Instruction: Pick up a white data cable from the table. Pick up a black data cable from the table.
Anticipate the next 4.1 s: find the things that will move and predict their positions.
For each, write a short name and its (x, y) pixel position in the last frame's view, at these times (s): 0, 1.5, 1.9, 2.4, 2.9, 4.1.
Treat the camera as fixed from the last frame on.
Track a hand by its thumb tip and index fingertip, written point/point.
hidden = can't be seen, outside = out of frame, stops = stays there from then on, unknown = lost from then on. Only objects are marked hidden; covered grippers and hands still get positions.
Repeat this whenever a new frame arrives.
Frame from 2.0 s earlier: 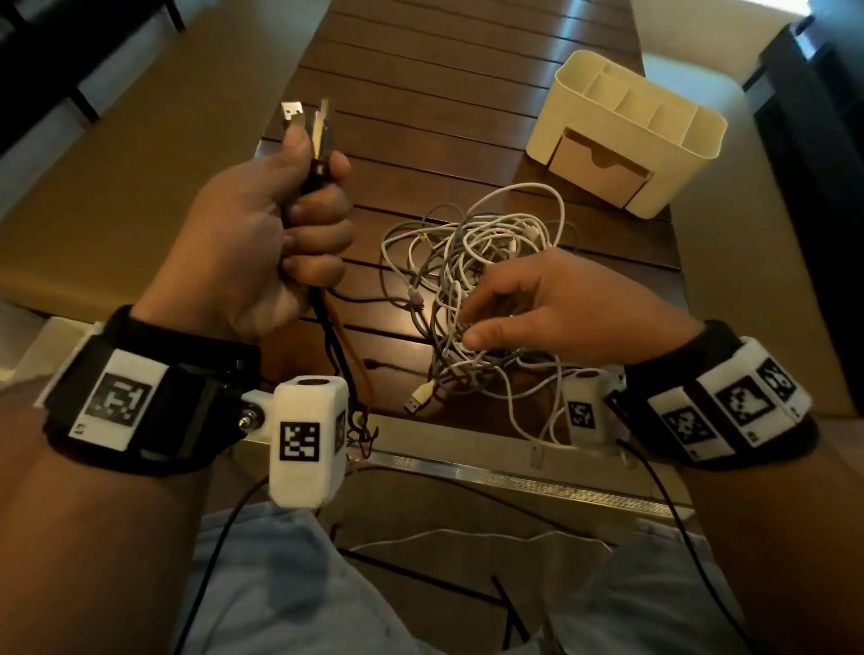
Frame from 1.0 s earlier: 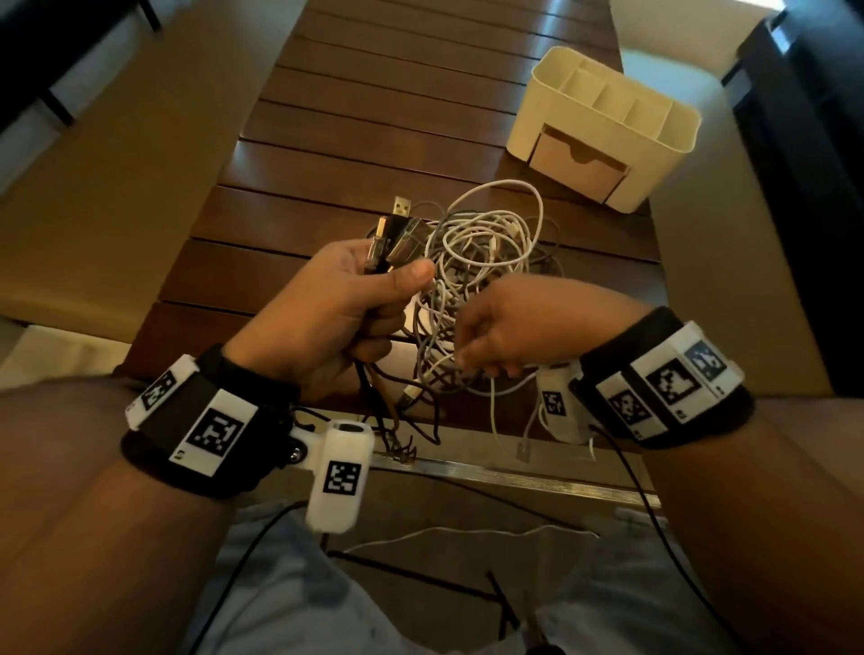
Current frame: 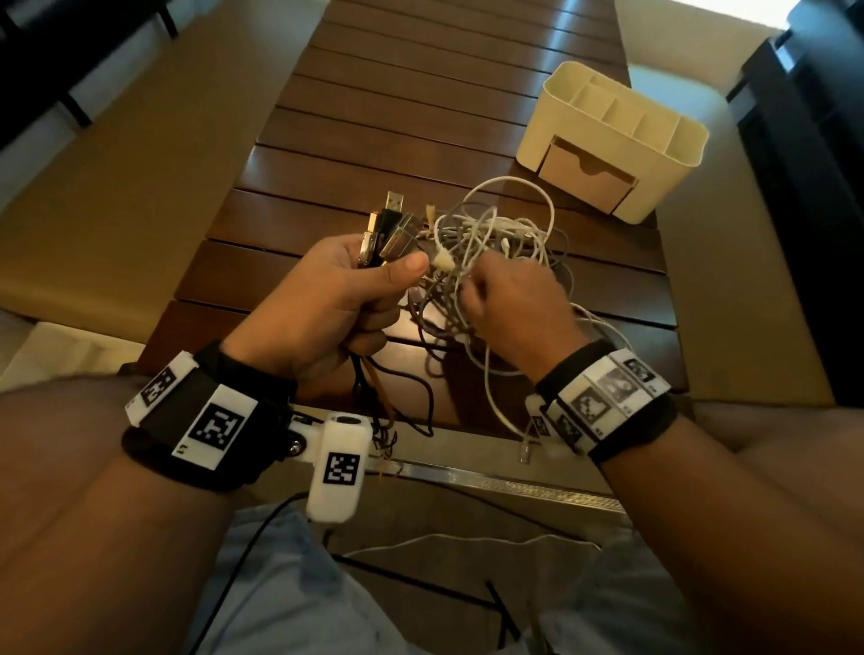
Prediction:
bunch of USB cables: (371, 284) (403, 323) (370, 270) (376, 278) (383, 274) (366, 269)
white data cable: (452, 259) (468, 310) (451, 273) (448, 245) (510, 204) (446, 348)
tangled pile of white and grey cables: (489, 257) (466, 280) (466, 280) (466, 280) (485, 277) (483, 231)
left hand: (420, 262)/(409, 281) (440, 343)/(433, 351) (409, 261)/(404, 282) (422, 263)/(425, 289) (423, 287)/(417, 294) (413, 261)/(400, 271)
right hand: (462, 276)/(471, 288) (479, 261)/(476, 260) (461, 288)/(461, 291) (469, 271)/(478, 280) (571, 171)/(562, 184) (423, 322)/(429, 326)

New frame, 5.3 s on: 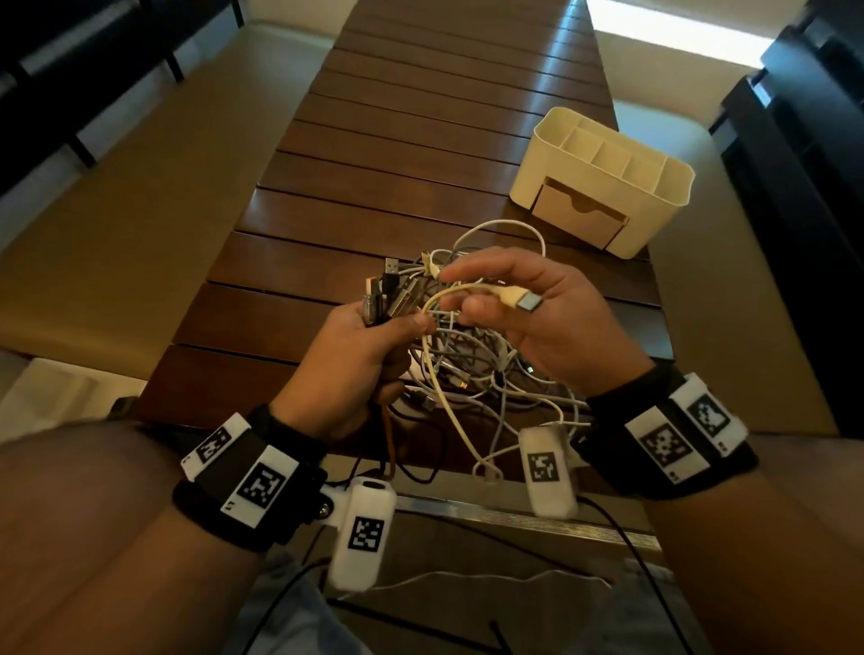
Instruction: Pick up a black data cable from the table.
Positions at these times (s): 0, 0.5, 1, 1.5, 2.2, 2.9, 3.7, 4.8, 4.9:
bunch of USB cables: (383, 324) (387, 326) (406, 329) (405, 331) (359, 314) (393, 331) (322, 284) (295, 284) (291, 300)
white data cable: (452, 292) (443, 319) (429, 390) (426, 392) (400, 408) (445, 324) (425, 286) (443, 291) (443, 309)
left hand: (421, 319)/(423, 334) (376, 280)/(408, 299) (412, 301)/(438, 299) (414, 299)/(444, 311) (364, 274)/(382, 278) (443, 330)/(434, 339) (364, 270)/(358, 291) (348, 287)/(329, 322) (339, 293)/(318, 334)
right hand: (469, 291)/(453, 269) (464, 300)/(461, 279) (430, 329)/(430, 345) (433, 321)/(429, 319) (400, 422)/(400, 413) (451, 310)/(450, 318) (442, 313)/(428, 317) (546, 275)/(550, 292) (551, 290)/(549, 304)

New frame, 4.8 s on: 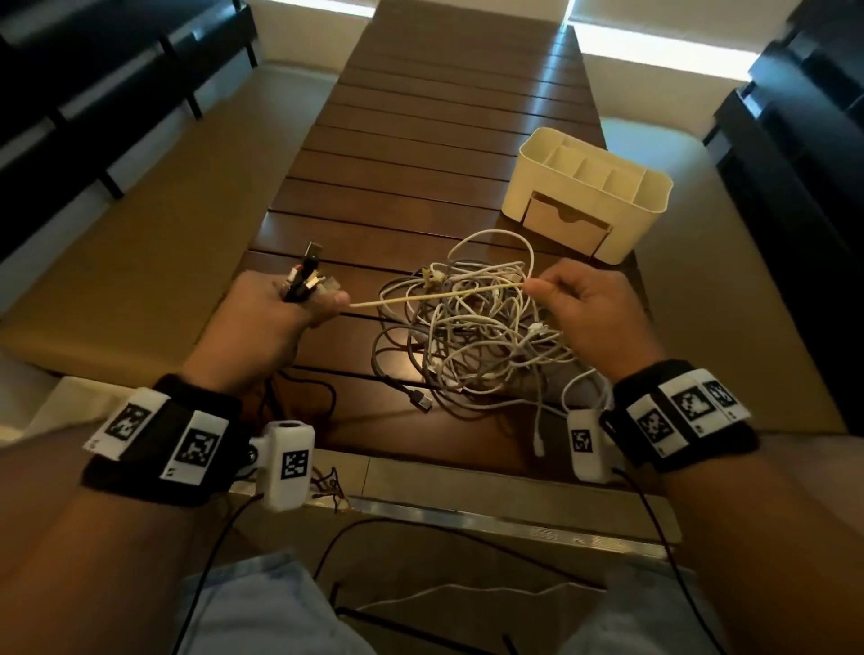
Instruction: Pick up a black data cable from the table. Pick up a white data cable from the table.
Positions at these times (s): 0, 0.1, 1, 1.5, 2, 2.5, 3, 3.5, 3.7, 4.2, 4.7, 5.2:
bunch of USB cables: (300, 290) (297, 306) (336, 304) (324, 345) (392, 325) (328, 404) (436, 343) (393, 328) (335, 352) (301, 335) (413, 321) (364, 310)
white data cable: (432, 294) (433, 311) (430, 312) (404, 348) (440, 458) (409, 390) (447, 433) (402, 392) (359, 394) (387, 422) (429, 450) (401, 438)
left hand: (347, 292)/(331, 324) (339, 298)/(321, 335) (380, 307)/(358, 339) (355, 349)/(356, 352) (434, 325)/(417, 361) (365, 416)/(342, 442) (463, 346)/(448, 373) (444, 336)/(422, 368) (394, 358)/(371, 384) (337, 327)/(332, 353) (445, 319)/(430, 343) (396, 302)/(400, 344)
right hand: (526, 278)/(531, 294) (530, 291)/(530, 304) (487, 313)/(493, 327) (482, 313)/(492, 325) (458, 320)/(465, 335) (498, 301)/(495, 315) (467, 322)/(465, 330) (488, 307)/(483, 311) (502, 304)/(503, 316) (489, 298)/(477, 306) (463, 307)/(461, 319) (497, 345)/(477, 310)

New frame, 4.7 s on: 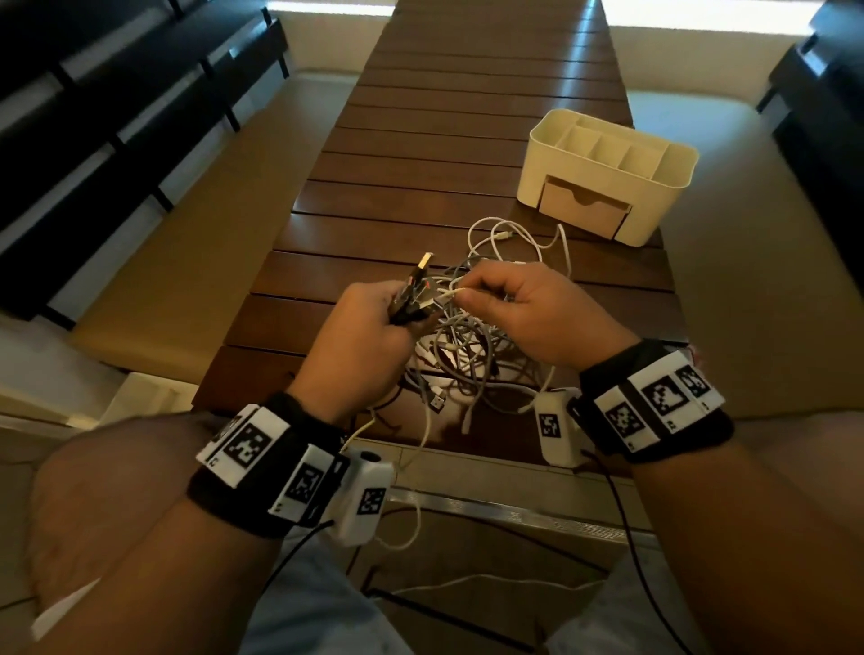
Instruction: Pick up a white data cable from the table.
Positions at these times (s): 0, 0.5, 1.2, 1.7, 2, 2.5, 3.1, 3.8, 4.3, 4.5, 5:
bunch of USB cables: (408, 308) (357, 298) (362, 347) (288, 305) (316, 317) (367, 358) (389, 373) (369, 378) (340, 359) (343, 357) (364, 389)
white data cable: (425, 432) (395, 420) (407, 497) (445, 529) (372, 647) (409, 514) (385, 536) (386, 508) (378, 500) (384, 504) (374, 515)
left hand: (438, 305)/(426, 329) (389, 290)/(392, 330) (404, 341)/(407, 381) (325, 277)/(336, 312) (353, 283)/(358, 327) (389, 323)/(396, 320) (418, 367)/(420, 360) (403, 383)/(401, 382) (346, 318)/(354, 321) (331, 316)/(362, 323) (370, 387)/(392, 360)
right hand: (457, 293)/(456, 305) (496, 330)/(473, 296) (431, 357)/(431, 358) (441, 469)/(468, 481) (436, 438)/(458, 441) (391, 421)/(380, 376) (410, 353)/(390, 308) (383, 367)/(359, 316) (361, 399)/(364, 421) (368, 405)/(376, 425) (439, 395)/(420, 389)

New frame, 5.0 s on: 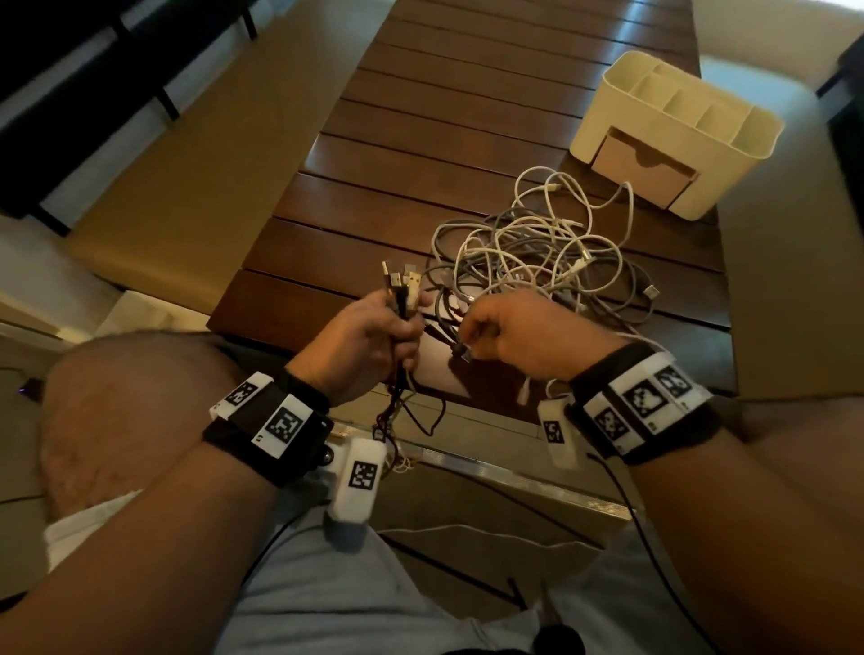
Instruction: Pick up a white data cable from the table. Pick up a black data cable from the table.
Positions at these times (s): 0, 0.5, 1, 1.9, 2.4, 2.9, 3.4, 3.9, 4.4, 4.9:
bunch of USB cables: (401, 331) (400, 332) (398, 328) (422, 311) (364, 279) (409, 321) (359, 293) (344, 288) (370, 290) (339, 268)
white data cable: (401, 459) (420, 467) (406, 455) (405, 450) (406, 454) (403, 448) (400, 441) (388, 443) (392, 441) (396, 439)
black data cable: (458, 344) (449, 338) (453, 287) (441, 289) (415, 319) (445, 307) (445, 262) (423, 271) (426, 310) (422, 248)
left hand: (409, 328)/(432, 304) (407, 299)/(428, 304) (413, 301)/(435, 298) (441, 302)/(456, 296) (358, 234)/(379, 241) (443, 317)/(440, 326) (400, 282)/(391, 297) (383, 272)/(380, 285) (405, 274)/(408, 276) (374, 240)/(371, 262)
right hand: (474, 347)/(455, 339) (470, 353)/(433, 331) (475, 268)/(463, 273) (459, 269)/(448, 270) (430, 332)/(417, 309) (445, 292)/(448, 296) (522, 261)/(516, 260) (473, 284)/(470, 298) (457, 287)/(452, 287) (478, 258)/(476, 269)

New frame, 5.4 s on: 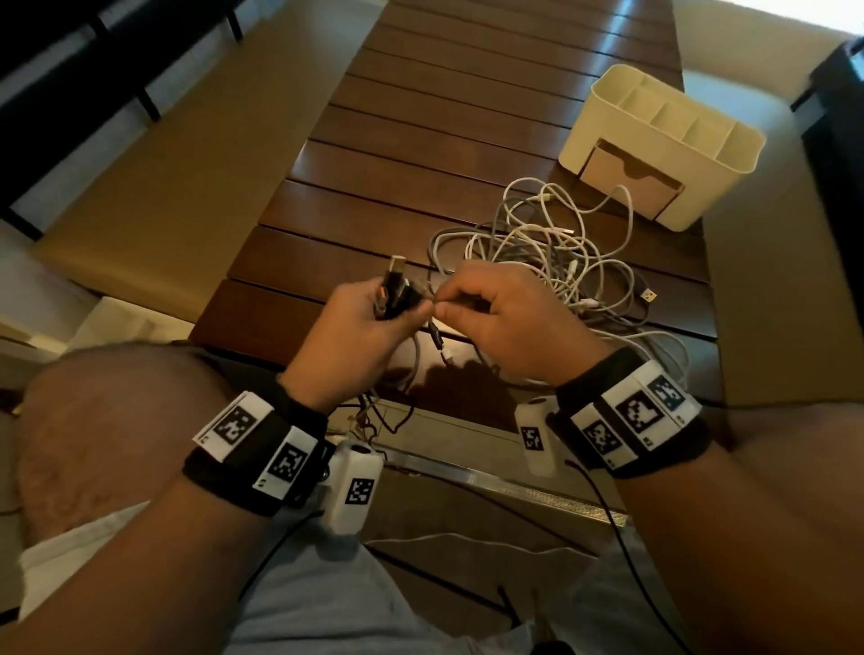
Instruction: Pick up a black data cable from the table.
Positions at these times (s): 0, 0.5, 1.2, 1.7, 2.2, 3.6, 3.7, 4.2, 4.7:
bunch of USB cables: (391, 311) (359, 297) (348, 299) (399, 303) (335, 291) (383, 305) (392, 311) (328, 296) (395, 304)
black data cable: (427, 317) (426, 280) (430, 269) (440, 303) (415, 258) (436, 333) (441, 342) (405, 325) (433, 343)
tangled pile of white and grey cables: (540, 259) (540, 259) (540, 259) (540, 259) (520, 250) (534, 256) stops
left hand: (427, 299)/(428, 310) (386, 289)/(392, 280) (383, 284)/(385, 307) (440, 301)/(428, 326) (370, 270)/(365, 297) (421, 292)/(427, 284) (431, 305)/(436, 306) (360, 276)/(366, 294) (430, 304)/(430, 316)
right hand: (437, 303)/(438, 308) (478, 267)/(470, 270) (491, 258)/(483, 267) (450, 281)/(444, 280) (528, 237)/(524, 234) (450, 296)/(436, 292) (446, 297)/(433, 293) (489, 258)/(483, 271) (445, 286)/(448, 294)

